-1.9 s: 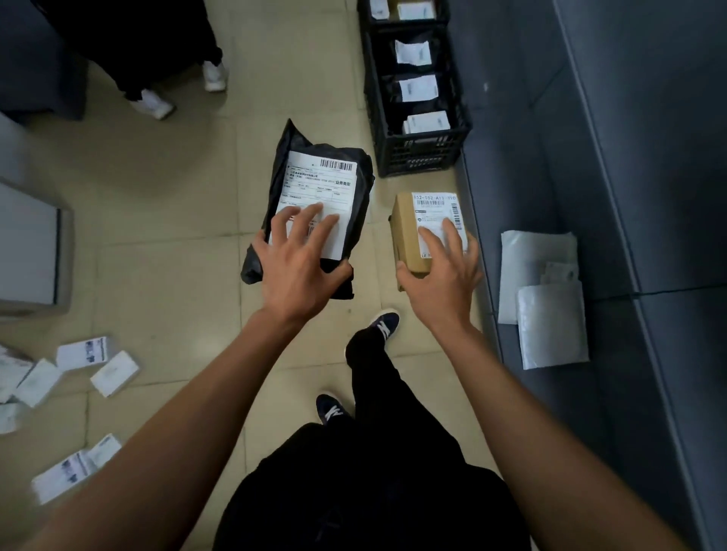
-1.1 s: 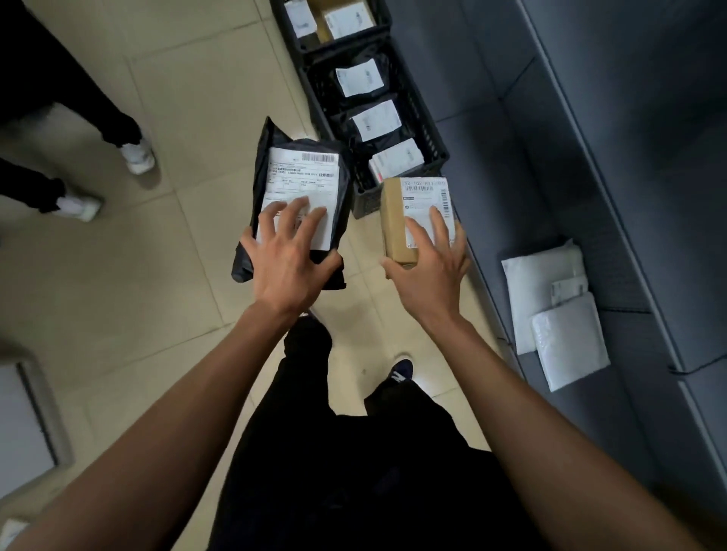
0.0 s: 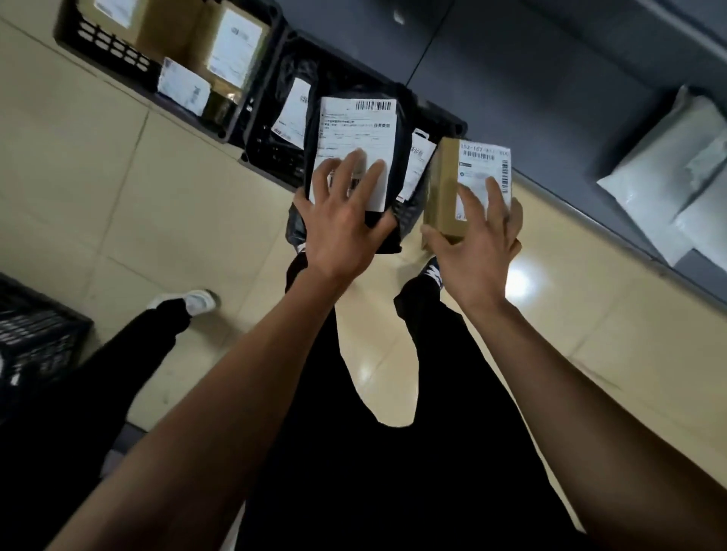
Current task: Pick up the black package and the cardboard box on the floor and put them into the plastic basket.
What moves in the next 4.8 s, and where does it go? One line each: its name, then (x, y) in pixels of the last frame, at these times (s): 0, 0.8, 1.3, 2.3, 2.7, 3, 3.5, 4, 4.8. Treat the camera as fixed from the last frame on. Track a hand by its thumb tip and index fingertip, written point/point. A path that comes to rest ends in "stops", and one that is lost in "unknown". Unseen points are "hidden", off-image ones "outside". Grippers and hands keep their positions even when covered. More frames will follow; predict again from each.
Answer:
black plastic package with white label: (354, 165) (351, 131) (351, 137) (338, 134) stops
small cardboard box with white label: (469, 189) (398, 161) (390, 164) (356, 137) (261, 122) (190, 122) (132, 74) (126, 43) (156, 66)
left hand: (387, 207)/(375, 165) (361, 164)/(358, 131) (356, 178)/(357, 145) (300, 161)/(298, 144) (215, 148)/(215, 133) (130, 147)/(132, 132) (81, 88)/(85, 70) (97, 34)/(112, 37) (132, 63)/(145, 60)
right hand: (425, 228)/(461, 188) (373, 174)/(399, 157) (370, 174)/(393, 161) (331, 167)/(354, 138) (248, 161)/(262, 123) (187, 166)/(190, 124) (133, 113)/(140, 75) (127, 88)/(131, 43) (158, 98)/(164, 73)

